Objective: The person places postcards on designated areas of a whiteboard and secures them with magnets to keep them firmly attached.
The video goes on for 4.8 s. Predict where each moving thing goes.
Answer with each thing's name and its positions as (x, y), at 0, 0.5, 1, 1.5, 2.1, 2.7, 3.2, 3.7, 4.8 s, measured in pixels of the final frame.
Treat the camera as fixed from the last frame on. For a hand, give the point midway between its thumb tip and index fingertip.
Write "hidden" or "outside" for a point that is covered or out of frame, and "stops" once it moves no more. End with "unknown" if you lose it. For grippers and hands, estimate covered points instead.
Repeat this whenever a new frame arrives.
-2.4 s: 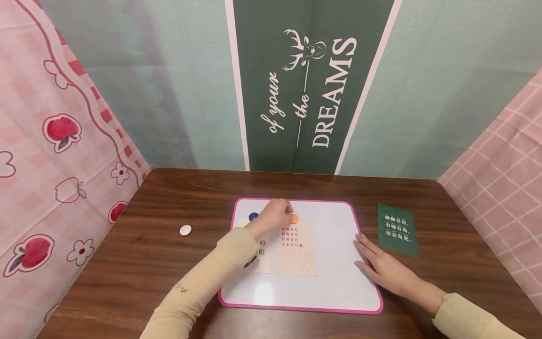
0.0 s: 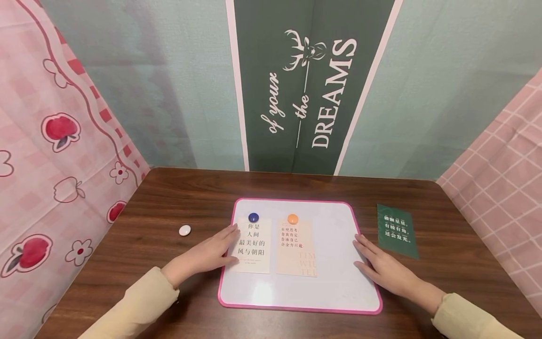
dark green postcard: (397, 231) (397, 231) (397, 231) (397, 231) (398, 231) (397, 231) hidden hidden (382, 223)
right hand: (361, 256) (363, 252) (381, 235) (412, 226) (421, 232) (413, 234) unknown

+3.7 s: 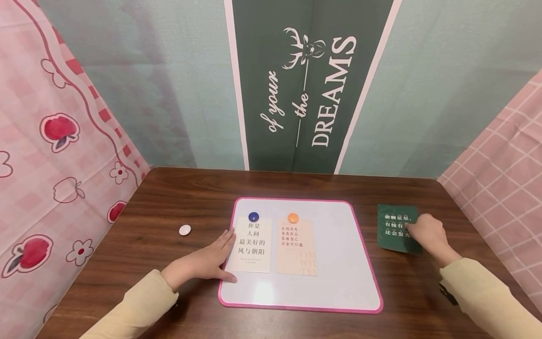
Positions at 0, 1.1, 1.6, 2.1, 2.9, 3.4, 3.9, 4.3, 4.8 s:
dark green postcard: hidden (382, 223) (369, 226) (358, 234) (344, 242) (342, 245) stops

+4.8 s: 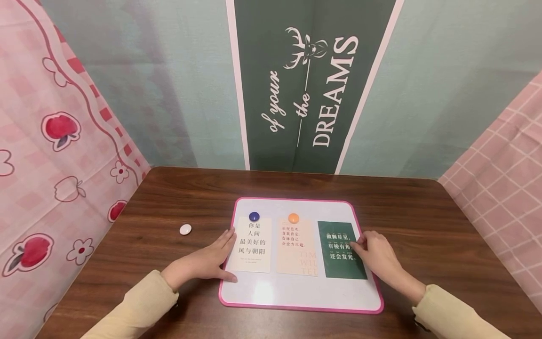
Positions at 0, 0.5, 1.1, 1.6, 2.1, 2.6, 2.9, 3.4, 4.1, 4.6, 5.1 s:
white round magnet: (185, 229) (185, 229) (185, 229) hidden hidden hidden (186, 229) (186, 230) (198, 230) (209, 226) (220, 223)
left hand: (241, 261) (241, 262) (239, 253) (224, 234) (207, 230) (196, 228) (191, 229) (190, 231) (201, 230) (212, 226) (223, 222)
right hand: (363, 250) (362, 251) (366, 264) (367, 270) stops

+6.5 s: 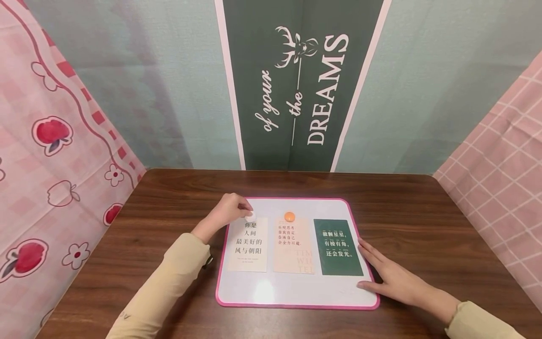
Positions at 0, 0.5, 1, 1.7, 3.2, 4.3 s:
white round magnet: (250, 216) (261, 211) (273, 209) (291, 207) (326, 212) (332, 218)
left hand: (255, 214) (268, 210) (281, 207) (300, 205) (336, 210) (340, 214)

